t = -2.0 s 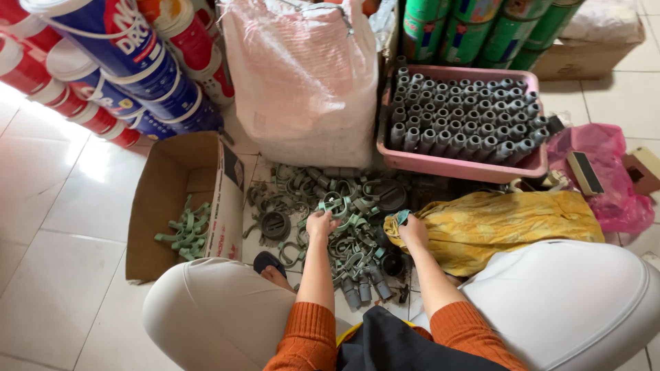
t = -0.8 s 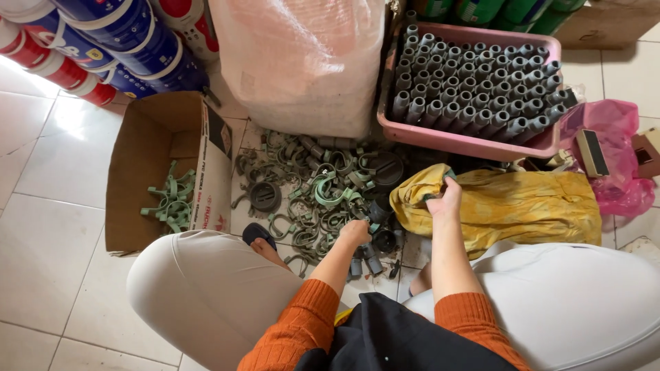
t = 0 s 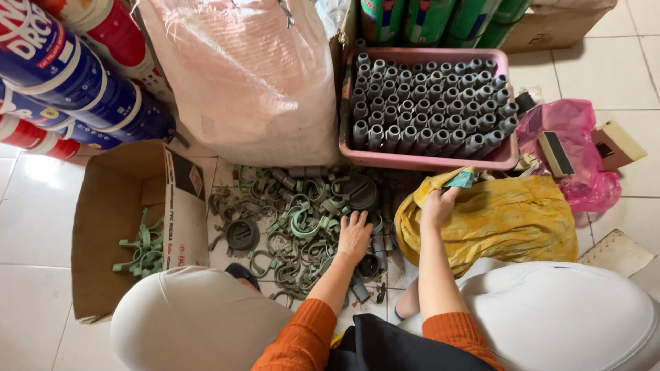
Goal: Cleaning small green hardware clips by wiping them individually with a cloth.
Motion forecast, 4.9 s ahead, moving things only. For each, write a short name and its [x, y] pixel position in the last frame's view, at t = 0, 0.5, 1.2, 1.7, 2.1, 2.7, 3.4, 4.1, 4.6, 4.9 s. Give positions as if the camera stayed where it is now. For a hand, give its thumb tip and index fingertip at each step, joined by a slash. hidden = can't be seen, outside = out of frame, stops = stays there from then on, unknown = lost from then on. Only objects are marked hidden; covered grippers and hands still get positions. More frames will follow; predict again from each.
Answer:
yellow cloth with teal edge: [490, 216] [490, 215] [491, 216] [467, 220] [457, 217] [460, 217] [460, 214] [464, 214] stops
green plastic pipe clip: [376, 224] [382, 229] [383, 215] [350, 205] [341, 206] [349, 203] [345, 206] [340, 201] [339, 201] [332, 204]
left hand: [368, 239]/[370, 227] [380, 236]/[376, 232] [387, 220]/[382, 217] [349, 212]/[348, 208] [338, 210]/[337, 207] [347, 210]/[346, 207] [348, 210]/[341, 205] [334, 197]/[331, 195] [333, 199]/[327, 197] [323, 198]/[317, 196]
right hand: [441, 192]/[458, 180] [435, 185]/[455, 173] [421, 184]/[438, 172] [359, 197]/[356, 191] [346, 194]/[352, 185] [358, 190]/[355, 184] [351, 193]/[349, 189] [346, 204]/[347, 203] [348, 207]/[343, 205] [343, 208]/[339, 204]

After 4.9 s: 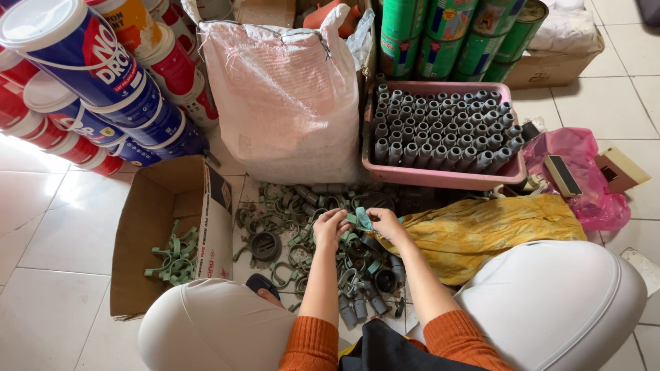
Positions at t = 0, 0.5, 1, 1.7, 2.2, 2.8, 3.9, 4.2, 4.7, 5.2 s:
green plastic pipe clip: [354, 218] [356, 217] [361, 216] [368, 227] [363, 225] [360, 220] [353, 211] [358, 217] [356, 244] [349, 243]
left hand: [347, 211]/[340, 210] [343, 214]/[339, 217] [352, 215]/[351, 219] [365, 229]/[358, 221] [357, 226]/[346, 218] [355, 221]/[347, 206] [357, 212]/[350, 205] [350, 212]/[344, 208] [343, 222]/[338, 219] [349, 262]/[343, 260]
right hand: [364, 223]/[360, 219] [385, 213]/[381, 201] [370, 207]/[366, 203] [376, 210]/[370, 204] [386, 218]/[381, 218] [410, 207]/[406, 206] [372, 204]/[367, 198] [359, 221]/[356, 218] [365, 242]/[367, 244] [361, 240]/[359, 238]

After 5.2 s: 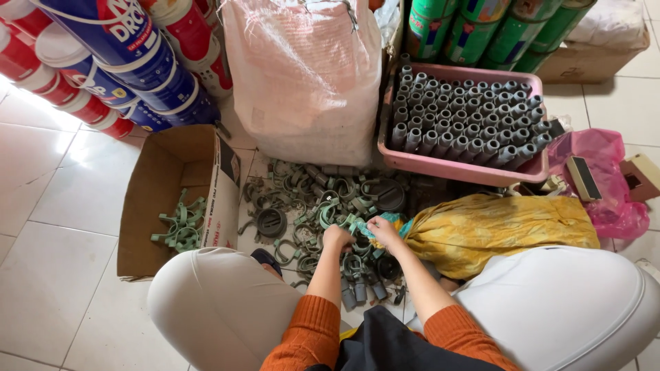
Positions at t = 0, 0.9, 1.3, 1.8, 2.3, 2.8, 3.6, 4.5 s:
yellow cloth with teal edge: [487, 229] [462, 221] [458, 216] [453, 221] [457, 221] [460, 218] [457, 225] [487, 215]
green plastic pipe clip: [356, 227] [344, 175] [343, 172] [346, 181] [352, 190] [332, 178] [299, 185] hidden
left hand: [354, 246]/[348, 243] [349, 179]/[343, 180] [343, 176]/[339, 174] [349, 188]/[341, 185] [341, 196]/[340, 197] [326, 191]/[324, 190] [301, 196]/[298, 197] [354, 228]/[355, 226]
right hand: [368, 225]/[366, 223] [354, 193]/[354, 195] [350, 200]/[350, 201] [359, 203]/[356, 192] [354, 209]/[353, 206] [387, 186]/[388, 181] [378, 212]/[381, 207] [421, 175]/[427, 165]

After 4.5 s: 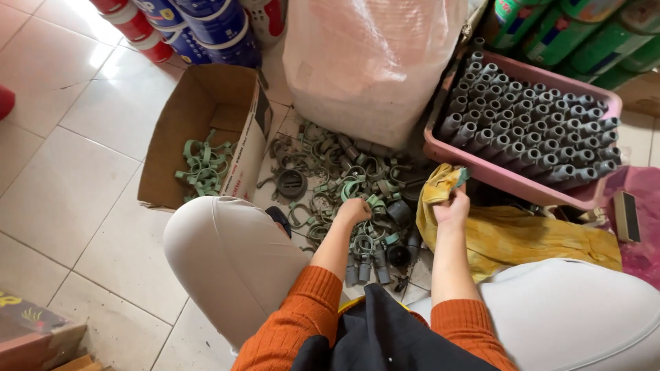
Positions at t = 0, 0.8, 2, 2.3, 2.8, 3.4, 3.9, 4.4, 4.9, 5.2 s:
yellow cloth with teal edge: [510, 237] [530, 236] [519, 244] [531, 241] [535, 243] [531, 235] [519, 245] stops
green plastic pipe clip: hidden hidden hidden hidden hidden hidden [409, 172] [415, 186] [426, 202] [427, 187]
left hand: [370, 216]/[371, 214] [384, 208]/[385, 205] [373, 183]/[367, 184] [406, 219]/[403, 219] [400, 236]/[400, 237] [399, 232]/[401, 236] [399, 181]/[393, 173] [407, 193]/[406, 182] [420, 213]/[424, 201] [415, 200]/[410, 189]
right hand: [453, 180]/[461, 171] [486, 186]/[490, 179] [462, 181]/[454, 182] [500, 186]/[487, 183] [489, 177]/[478, 178] [481, 175]/[467, 173] [460, 183]/[461, 173] [423, 188]/[425, 184] [440, 205]/[438, 201] [430, 189]/[434, 187]

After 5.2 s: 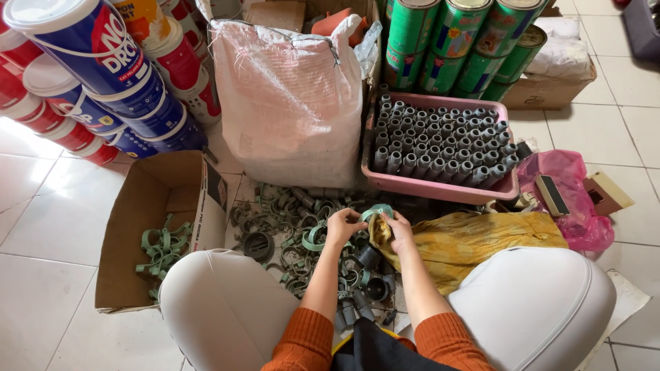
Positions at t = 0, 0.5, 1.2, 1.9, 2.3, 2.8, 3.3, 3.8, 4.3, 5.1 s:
yellow cloth with teal edge: [469, 241] [469, 239] [468, 242] [461, 237] [456, 235] [457, 237] [457, 237] [462, 235] [465, 237] [466, 238]
green plastic pipe clip: [375, 211] [377, 212] [357, 221] [361, 216] [358, 214] [353, 211] [356, 211] [379, 221] [374, 210] [365, 219]
left hand: [367, 225]/[360, 217] [374, 230]/[366, 224] [355, 230]/[352, 225] [359, 214]/[357, 220] [361, 212]/[358, 219] [359, 216]/[352, 214] [362, 222]/[351, 211] [379, 232]/[377, 217] [374, 227]/[371, 215] [368, 225]/[364, 222]
right hand: [379, 212]/[383, 210] [387, 210]/[390, 208] [367, 212]/[365, 210] [358, 217]/[365, 215] [360, 211]/[362, 212] [369, 202]/[370, 197] [360, 216]/[361, 206] [389, 217]/[388, 212] [372, 203]/[373, 201] [385, 220]/[378, 221]

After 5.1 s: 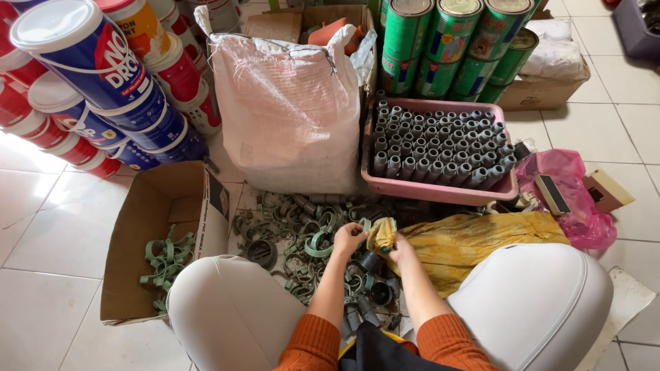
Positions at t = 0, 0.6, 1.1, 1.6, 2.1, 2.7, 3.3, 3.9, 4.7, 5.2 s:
left hand: [368, 232]/[364, 230] [378, 242]/[376, 234] [375, 237]/[372, 233] [373, 234]/[373, 232] [373, 233]/[372, 231] [364, 237]/[360, 234] [369, 238]/[365, 233] [359, 237]/[360, 234] [360, 232]/[354, 227] [369, 243]/[362, 232]
right hand: [386, 226]/[379, 227] [384, 229]/[383, 220] [377, 232]/[376, 221] [384, 229]/[382, 222] [386, 227]/[384, 223] [372, 233]/[372, 226] [383, 229]/[380, 228] [370, 234]/[370, 230] [385, 229]/[384, 227] [369, 236]/[368, 233]

